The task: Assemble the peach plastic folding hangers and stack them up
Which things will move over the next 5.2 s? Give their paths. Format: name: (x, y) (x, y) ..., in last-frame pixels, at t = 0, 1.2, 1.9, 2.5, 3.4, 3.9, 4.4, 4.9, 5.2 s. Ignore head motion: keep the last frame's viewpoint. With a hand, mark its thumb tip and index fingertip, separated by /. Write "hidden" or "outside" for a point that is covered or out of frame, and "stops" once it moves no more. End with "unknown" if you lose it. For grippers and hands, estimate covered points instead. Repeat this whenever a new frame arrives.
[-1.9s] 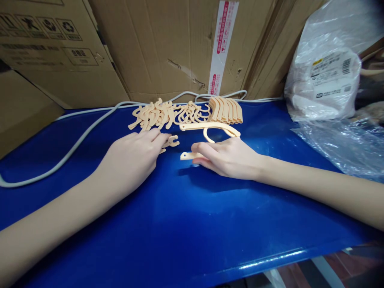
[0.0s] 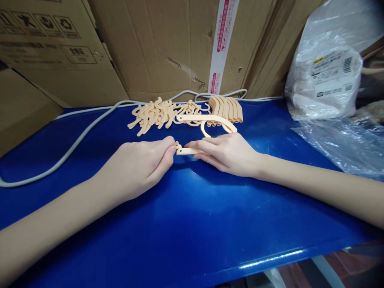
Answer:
peach folding hanger body with hook: (210, 134) (209, 143) (208, 140) (208, 140) (208, 139) (208, 137) (206, 138) (205, 142) (204, 143)
small peach hanger clip piece: (177, 146) (176, 157) (173, 156) (173, 156) (173, 155) (177, 148) (172, 154) (175, 156) (175, 157)
left hand: (174, 149)/(166, 160) (179, 160)/(164, 161) (177, 158)/(165, 164) (179, 159)/(164, 164) (180, 158)/(167, 163) (177, 149)/(165, 161) (180, 158)/(169, 162) (178, 157)/(165, 160) (177, 159)/(164, 161)

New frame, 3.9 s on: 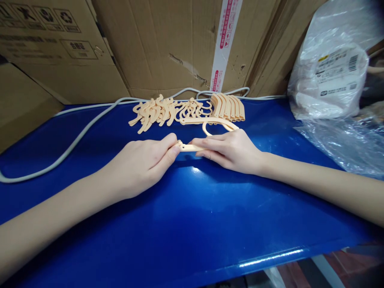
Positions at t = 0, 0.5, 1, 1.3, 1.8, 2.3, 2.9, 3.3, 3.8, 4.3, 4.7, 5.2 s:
peach folding hanger body with hook: (211, 134) (210, 135) (209, 139) (208, 140) (209, 139) (209, 138) (204, 133) (201, 129) (201, 136) (201, 140) stops
small peach hanger clip piece: (179, 145) (175, 150) (178, 152) (178, 154) (174, 156) (171, 156) (169, 154) (167, 152) (173, 163) (179, 171) (196, 156) (192, 160)
left hand: (180, 146)/(167, 157) (182, 155)/(171, 158) (180, 154)/(168, 157) (179, 156)/(166, 158) (181, 155)/(168, 162) (179, 156)/(166, 163) (175, 154)/(164, 160) (175, 148)/(163, 156) (179, 167)/(168, 170) (175, 166)/(180, 169) (177, 163)/(187, 169) (193, 171)/(186, 160)
right hand: (198, 154)/(187, 143) (197, 157)/(185, 145) (197, 157)/(186, 147) (197, 158)/(188, 150) (199, 156)/(187, 149) (198, 158)/(186, 150) (195, 154)/(195, 146) (211, 116)/(206, 128) (206, 122)/(202, 131) (204, 125)/(202, 135) (204, 124)/(204, 134) (205, 127)/(205, 131)

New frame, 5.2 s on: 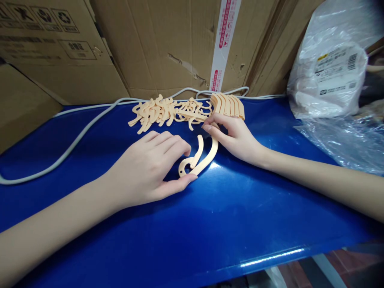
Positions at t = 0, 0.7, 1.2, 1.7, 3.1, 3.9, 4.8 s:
peach folding hanger body with hook: (201, 142) (200, 140) (195, 142) (193, 150) (204, 167) (182, 175) (167, 158)
small peach hanger clip piece: (193, 161) (193, 163) (192, 162) (192, 157) hidden (185, 155) (180, 142)
small peach hanger clip piece: hidden hidden hidden hidden (198, 124) (229, 146) (219, 153)
left hand: (194, 172)/(186, 160) (192, 174)/(188, 167) (189, 169)/(185, 167) (186, 163)/(184, 162) (181, 178)/(197, 179) (183, 162)/(185, 151) (167, 143)/(174, 142)
right hand: (205, 127)/(204, 131) (206, 130)/(203, 131) (207, 135)/(201, 136) (205, 143)/(198, 147) (208, 111)/(209, 111) (218, 156)/(211, 147) (223, 156)/(214, 158)

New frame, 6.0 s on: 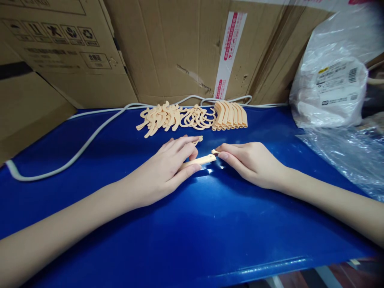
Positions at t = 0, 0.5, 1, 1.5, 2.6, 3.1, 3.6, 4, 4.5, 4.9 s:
small peach hanger clip piece: (195, 142) (196, 142) (196, 149) (196, 150) (197, 151) (197, 150) (197, 149) (199, 145) (195, 139) (192, 137)
small peach hanger clip piece: (216, 152) (222, 156) (219, 163) (220, 165) (227, 167) (227, 167) (228, 168) (233, 173) (229, 180) (223, 165)
left hand: (201, 163)/(193, 169) (201, 165)/(199, 167) (201, 169)/(206, 169) (202, 169)/(205, 171) (203, 170)/(202, 174) (203, 170)/(200, 175) (203, 171)/(199, 176) (203, 163)/(199, 165) (193, 155)/(192, 144) (194, 154)/(192, 142)
right hand: (219, 154)/(217, 162) (216, 163)/(214, 165) (218, 167)/(214, 165) (219, 167)/(215, 162) (213, 170)/(212, 163) (212, 169)/(215, 167) (214, 169)/(217, 169) (216, 177)/(226, 174) (220, 189)/(222, 180) (227, 168)/(213, 165)

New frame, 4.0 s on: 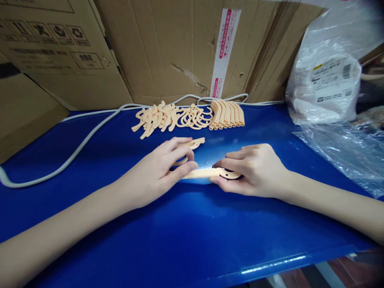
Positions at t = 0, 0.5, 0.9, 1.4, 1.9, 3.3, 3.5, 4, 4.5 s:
peach folding hanger body with hook: (186, 162) (184, 163) (183, 160) (182, 163) (181, 165) (189, 165) (190, 165) (191, 169) (205, 167)
small peach hanger clip piece: (194, 146) (190, 140) (187, 138) (183, 137) (182, 137) (198, 151) (197, 150) (191, 152) (191, 161)
small peach hanger clip piece: (229, 174) (226, 180) (219, 165) (205, 165) (196, 174) (196, 168) (198, 166) (204, 165) (212, 159)
left hand: (198, 164)/(195, 166) (188, 156)/(187, 145) (189, 155)/(187, 143) (186, 153)/(184, 140) (186, 152)/(182, 138) (195, 166)/(197, 152) (191, 159)/(199, 154) (178, 157)/(192, 151) (185, 168)/(195, 159)
right hand: (212, 178)/(223, 174) (216, 190)/(218, 181) (223, 168)/(209, 166) (218, 177)/(201, 169) (209, 204)/(197, 182) (211, 168)/(198, 166) (215, 165)/(200, 164) (211, 169)/(209, 160) (206, 193)/(205, 152)

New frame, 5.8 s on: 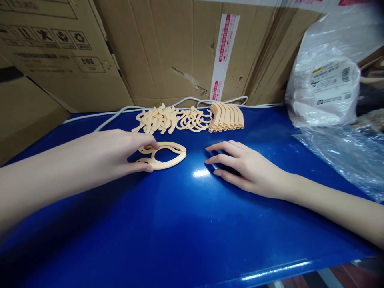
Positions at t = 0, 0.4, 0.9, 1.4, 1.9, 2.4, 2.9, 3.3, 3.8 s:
peach folding hanger body with hook: (161, 156) (158, 150) (157, 147) (152, 145) stops
small peach hanger clip piece: (145, 162) (142, 154) (140, 151) (138, 150) stops
small peach hanger clip piece: (150, 149) (146, 144) (145, 142) (144, 141) stops
curved peach hanger arm: hidden hidden hidden hidden (239, 114) (239, 114) (239, 114) (240, 114) (221, 107)
left hand: (157, 163)/(157, 151) (149, 155)/(152, 143) (148, 151)/(151, 141) (175, 164)/(180, 146) (194, 181)/(199, 161) (192, 179)/(198, 161) (191, 179)/(197, 161) (191, 179)/(197, 162) (189, 173)/(192, 149)
right hand: (217, 172)/(207, 166) (217, 173)/(206, 166) (217, 173)/(206, 166) (217, 173)/(206, 167) (216, 172)/(205, 161) (236, 103)/(245, 97) (232, 107)/(238, 104) (233, 108)/(239, 104) (231, 118)/(226, 114)

